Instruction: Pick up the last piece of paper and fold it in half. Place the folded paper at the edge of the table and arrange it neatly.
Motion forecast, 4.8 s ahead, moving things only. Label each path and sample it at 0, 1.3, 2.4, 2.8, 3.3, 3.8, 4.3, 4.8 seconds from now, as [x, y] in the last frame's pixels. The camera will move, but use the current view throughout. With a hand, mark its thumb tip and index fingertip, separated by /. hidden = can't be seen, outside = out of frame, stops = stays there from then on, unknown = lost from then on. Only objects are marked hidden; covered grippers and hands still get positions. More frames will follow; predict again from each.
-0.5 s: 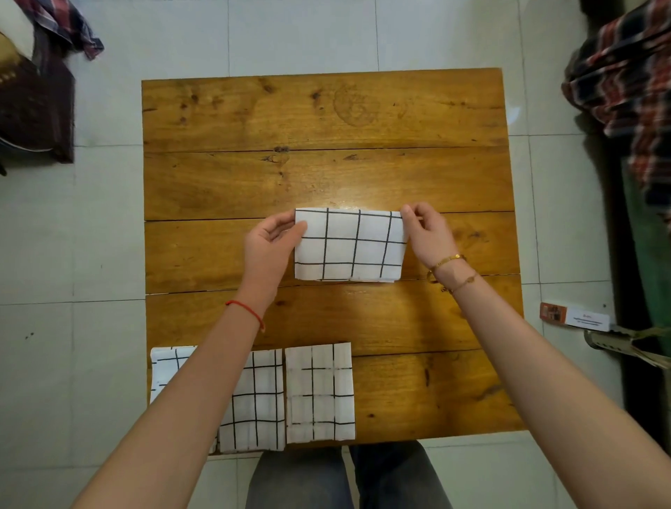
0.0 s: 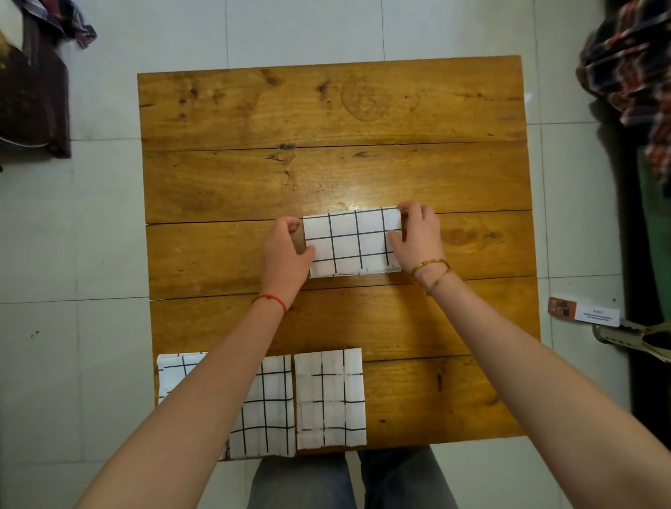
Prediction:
folded white grid paper: [352, 242] [351, 243] [349, 245] [349, 245] [347, 239] [383, 312] [400, 390] [397, 398]
left hand: [313, 244]/[299, 220] [311, 288]/[314, 251] [311, 273]/[295, 267] [317, 263]/[304, 264] [313, 247]/[302, 242] [355, 322]/[344, 306] [376, 403]/[363, 374] [383, 428]/[362, 386]
right hand: [395, 232]/[401, 209] [357, 267]/[351, 241] [381, 224]/[379, 217] [364, 209]/[358, 203] [377, 225]/[379, 222] [415, 309]/[416, 306] [432, 384]/[436, 394] [426, 393]/[429, 398]

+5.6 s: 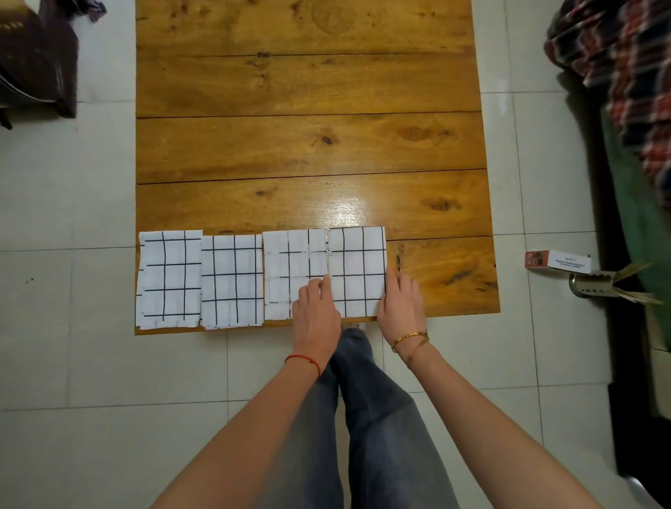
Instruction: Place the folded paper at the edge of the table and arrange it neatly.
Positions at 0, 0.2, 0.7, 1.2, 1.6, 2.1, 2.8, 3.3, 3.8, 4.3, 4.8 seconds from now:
left hand: [329, 303]/[324, 272] [328, 304]/[323, 272] [272, 306]/[262, 275] [258, 304]/[255, 270] [193, 307]/[189, 274] [184, 314]/[186, 280] [158, 326]/[139, 290] [140, 325]/[129, 295] [136, 324]/[133, 293] [140, 322]/[137, 291] [247, 305]/[247, 271]
right hand: [388, 300]/[391, 267] [386, 302]/[392, 270] [337, 296]/[336, 269] [324, 302]/[329, 273] [263, 307]/[266, 281] [255, 310]/[258, 283] [199, 307]/[201, 279] [196, 308]/[201, 287] [233, 299]/[238, 280] [259, 304]/[264, 283] [357, 291]/[363, 270]

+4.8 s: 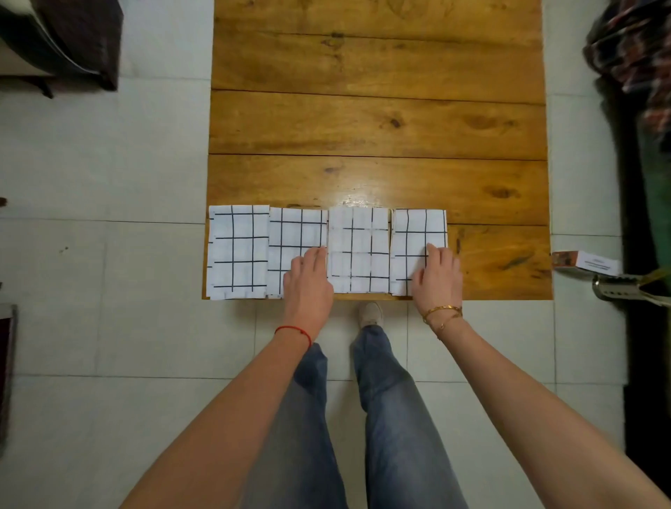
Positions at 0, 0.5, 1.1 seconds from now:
left hand: [319, 277]/[319, 244] [333, 275]/[326, 245] [330, 273]/[325, 239]
right hand: [422, 270]/[428, 250] [440, 266]/[445, 248] [450, 260]/[456, 240]

